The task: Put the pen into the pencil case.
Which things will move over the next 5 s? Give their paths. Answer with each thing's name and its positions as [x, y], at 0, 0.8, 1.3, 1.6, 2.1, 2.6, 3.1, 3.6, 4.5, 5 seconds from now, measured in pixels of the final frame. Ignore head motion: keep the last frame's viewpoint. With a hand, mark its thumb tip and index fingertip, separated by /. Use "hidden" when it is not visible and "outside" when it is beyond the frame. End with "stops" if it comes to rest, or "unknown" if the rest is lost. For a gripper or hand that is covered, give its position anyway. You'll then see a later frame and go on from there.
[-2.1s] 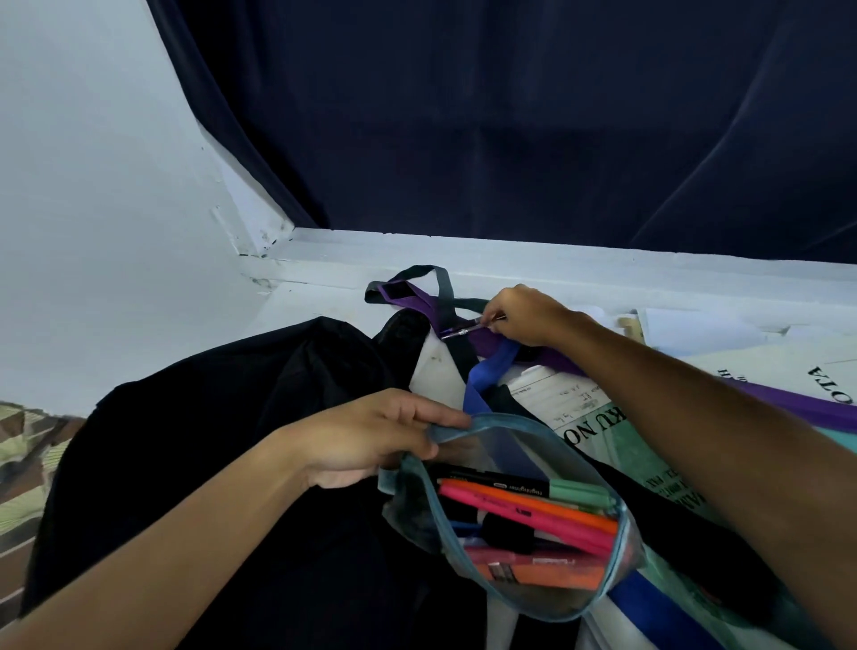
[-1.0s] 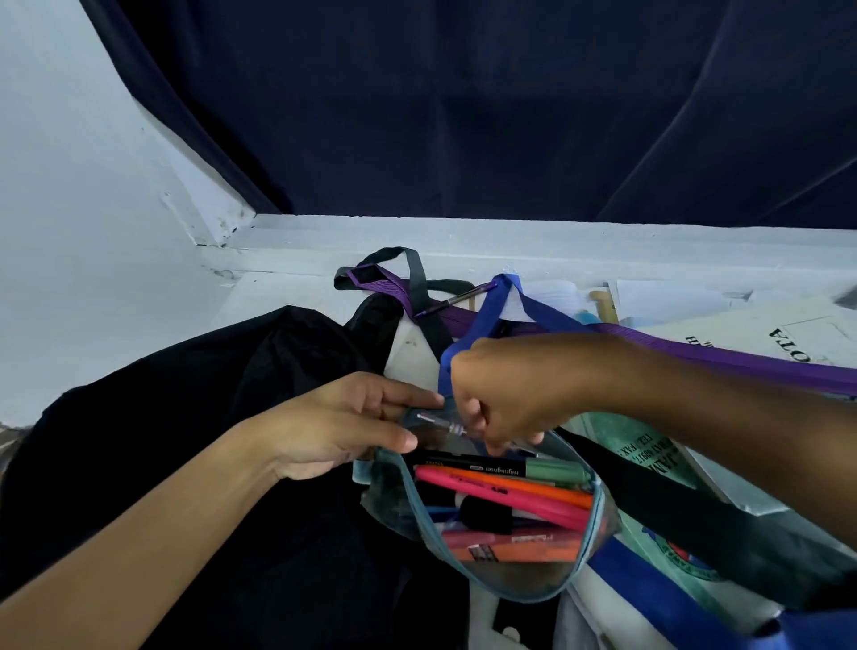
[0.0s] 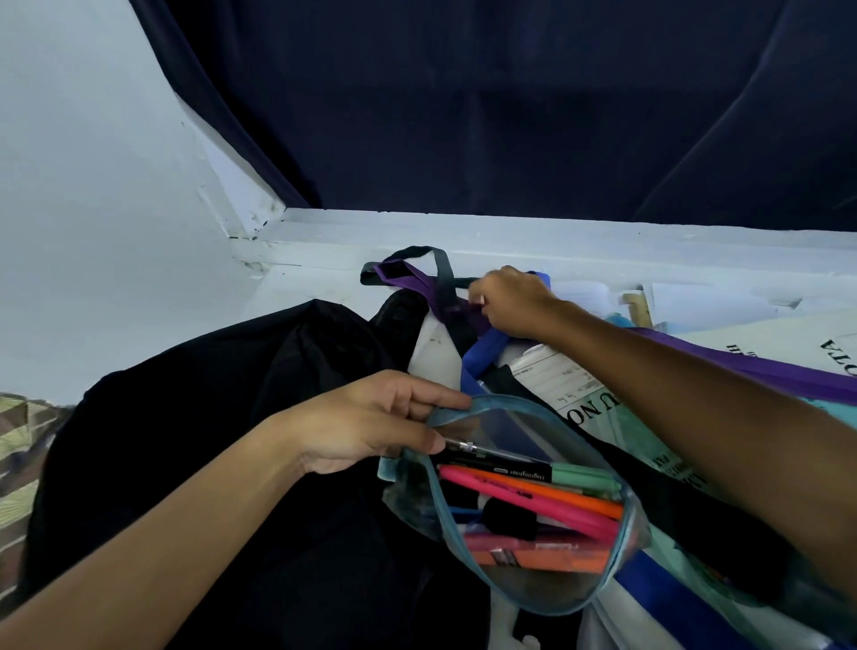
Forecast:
clear pen with black grip: [495, 454] [494, 470] [493, 482] [514, 499] [505, 494] hidden hidden hidden hidden hidden
dark purple pen: [484, 350] [508, 491] [522, 510] [535, 534] [542, 532] [610, 511] [770, 595] outside hidden hidden
translucent mesh pencil case with blue zipper: [520, 504] [515, 524] [512, 526] [517, 544] [522, 540] [573, 557] [716, 640] outside outside outside
left hand: [442, 443]/[471, 401] [422, 480]/[467, 425] [427, 500]/[467, 426] [419, 520]/[448, 480] [394, 518]/[384, 509] [409, 490]/[399, 496] [499, 527]/[513, 445] [607, 620]/[639, 583] outside/[625, 608] outside
right hand: [491, 304]/[476, 304] [516, 490]/[526, 490] [634, 543]/[579, 528] [642, 613]/[622, 536] [652, 572]/[684, 536] [752, 542]/[788, 560] outside outside outside outside

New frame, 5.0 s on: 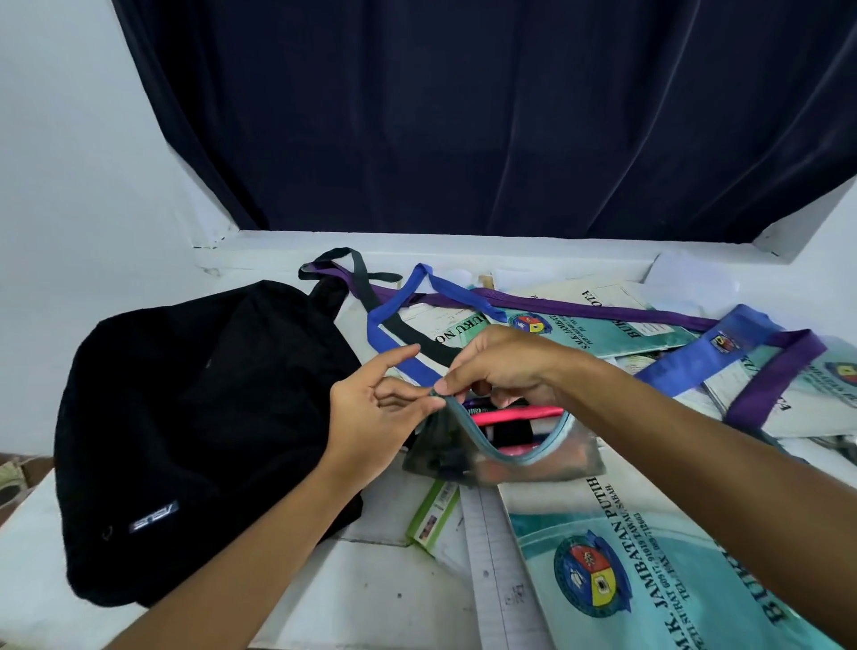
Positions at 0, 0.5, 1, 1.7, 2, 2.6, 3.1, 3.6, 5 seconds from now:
translucent mesh pencil case with blue zipper: [502, 442] [500, 455] [497, 452] [492, 455] [494, 450] [507, 471] [502, 468] [506, 468] [516, 466]
left hand: [445, 404]/[421, 347] [439, 412]/[421, 378] [439, 405]/[423, 382] [430, 404]/[414, 383] [428, 402]/[413, 384] [421, 421]/[428, 401] [453, 424]/[452, 424] [457, 425]/[459, 424] [460, 423]/[460, 425]
right hand: [435, 396]/[446, 397] [443, 402]/[456, 411] [462, 402]/[481, 412] [469, 399]/[480, 409] [481, 404]/[490, 412] [476, 452]/[472, 427] [491, 403]/[448, 400] [461, 395]/[434, 394] [466, 393]/[460, 407]

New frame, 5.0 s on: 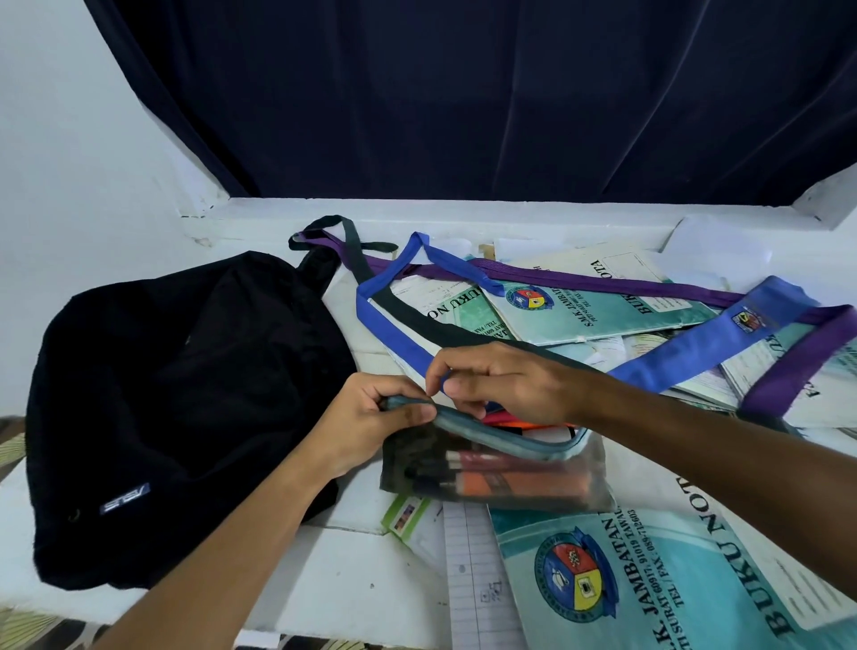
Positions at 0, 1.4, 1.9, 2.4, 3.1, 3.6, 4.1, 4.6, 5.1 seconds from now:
translucent mesh pencil case with blue zipper: [495, 460] [491, 453] [504, 457] [514, 475] [524, 492] stops
left hand: [436, 411]/[438, 412] [440, 390]/[439, 395] [435, 393]/[443, 401] [465, 412]/[466, 414] [475, 423]/[480, 426] [477, 425]/[479, 429] [473, 425]/[477, 428] stops
right hand: [442, 379]/[436, 394] [498, 458]/[490, 408] [532, 441]/[508, 424] [509, 455]/[487, 423] [488, 430]/[484, 427] [490, 422]/[497, 432] [512, 430]/[524, 443] [495, 387]/[488, 429] [486, 438]/[490, 438]

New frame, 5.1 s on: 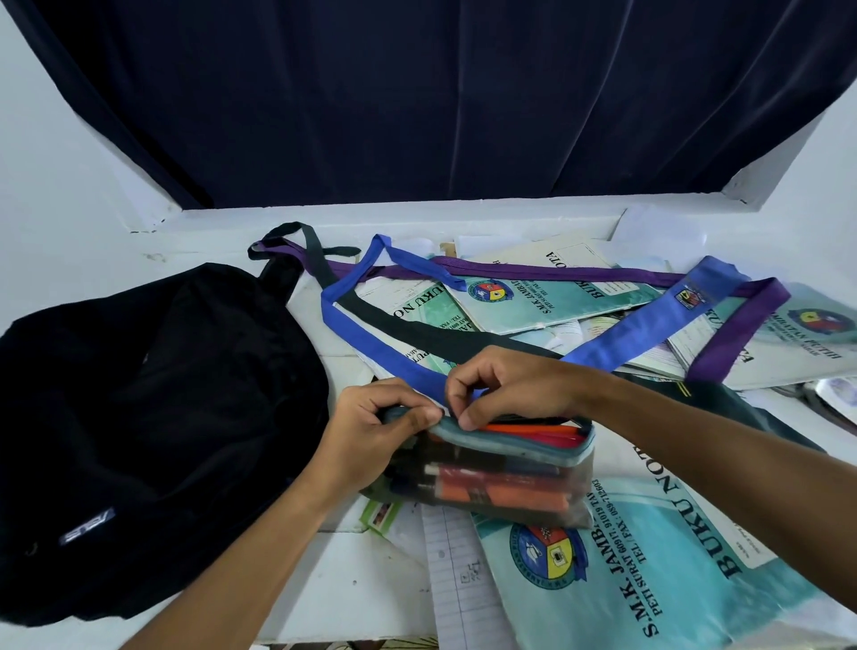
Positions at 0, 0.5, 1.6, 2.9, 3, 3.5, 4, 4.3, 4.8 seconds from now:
translucent mesh pencil case with blue zipper: [490, 469] [495, 474] [467, 464] [492, 471] [492, 471] [498, 467] [498, 468] [502, 469] [504, 475]
left hand: [439, 411]/[440, 411] [446, 418]/[448, 421] [420, 414]/[422, 413] [520, 465]/[511, 421] [521, 465]/[515, 416] [523, 470]/[516, 425] [518, 468]/[514, 420] [520, 468]/[514, 421] [519, 472]/[522, 399]
right hand: [454, 424]/[457, 423] [474, 410]/[491, 430] [534, 481]/[526, 433] [516, 425]/[515, 427] [513, 428]/[513, 428] [512, 413]/[517, 434] [509, 411]/[520, 438] [505, 410]/[527, 442] [515, 421]/[523, 447]

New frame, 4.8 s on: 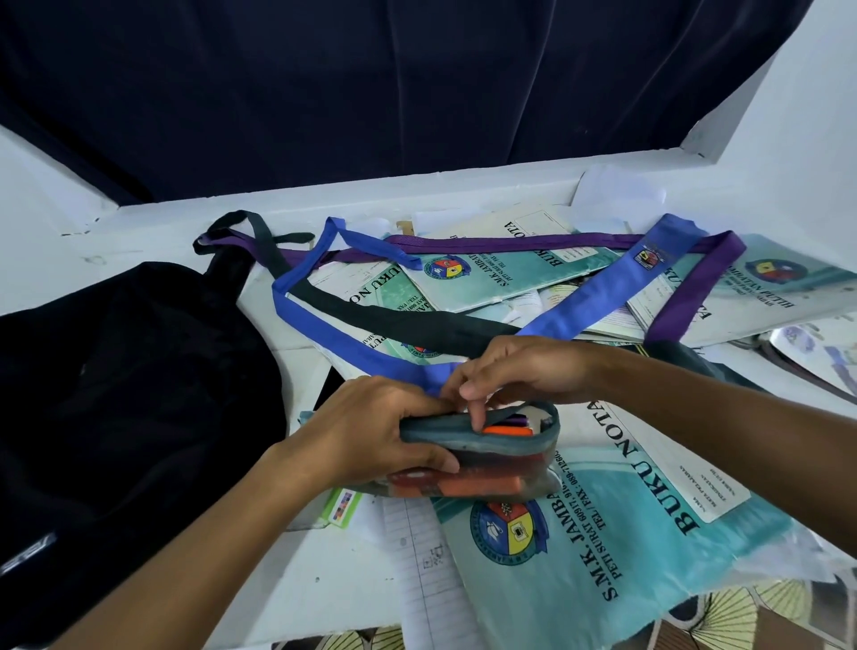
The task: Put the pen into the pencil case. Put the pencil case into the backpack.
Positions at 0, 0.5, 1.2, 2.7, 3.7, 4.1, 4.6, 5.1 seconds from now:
translucent mesh pencil case with blue zipper: [453, 458] [433, 437] [430, 450] [442, 443] [423, 447] [365, 479] [306, 359] [286, 379]
left hand: [465, 455]/[471, 378] [458, 437]/[458, 384] [459, 431]/[450, 396] [456, 440]/[461, 369] [442, 439]/[435, 409] [398, 444]/[368, 432] [95, 362]/[110, 332] [28, 391]/[28, 370]
right hand: [462, 402]/[472, 429] [496, 416]/[477, 360] [465, 396]/[437, 379] [437, 359]/[447, 381] [463, 464]/[454, 422] [414, 485]/[417, 446] [343, 378]/[358, 368] [306, 385]/[342, 371]

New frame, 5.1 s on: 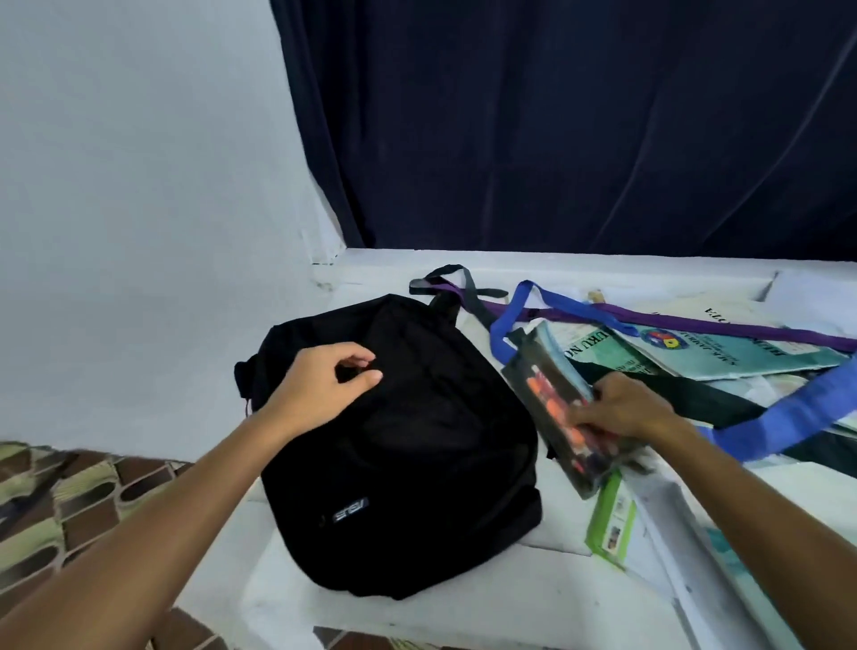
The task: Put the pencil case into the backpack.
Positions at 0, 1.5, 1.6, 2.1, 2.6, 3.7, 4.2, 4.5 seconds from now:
translucent mesh pencil case with blue zipper: [569, 409] [588, 390] stops
black backpack: [399, 446] [395, 434] [394, 433] [386, 434] [389, 432] [382, 434] [385, 435] [387, 440]
left hand: [377, 377]/[376, 362] [247, 446]/[258, 420] [250, 437]/[264, 411] [248, 410]/[252, 413] [235, 423]/[241, 427] [308, 540]/[321, 521] [334, 550]/[339, 547] [327, 562]/[330, 557]
right hand: [562, 419]/[587, 414] [301, 404]/[318, 390] [303, 403]/[313, 393] [270, 380]/[304, 357] [288, 406]/[301, 387] [326, 563]/[345, 539] [318, 574]/[347, 568] [338, 572]/[342, 575]

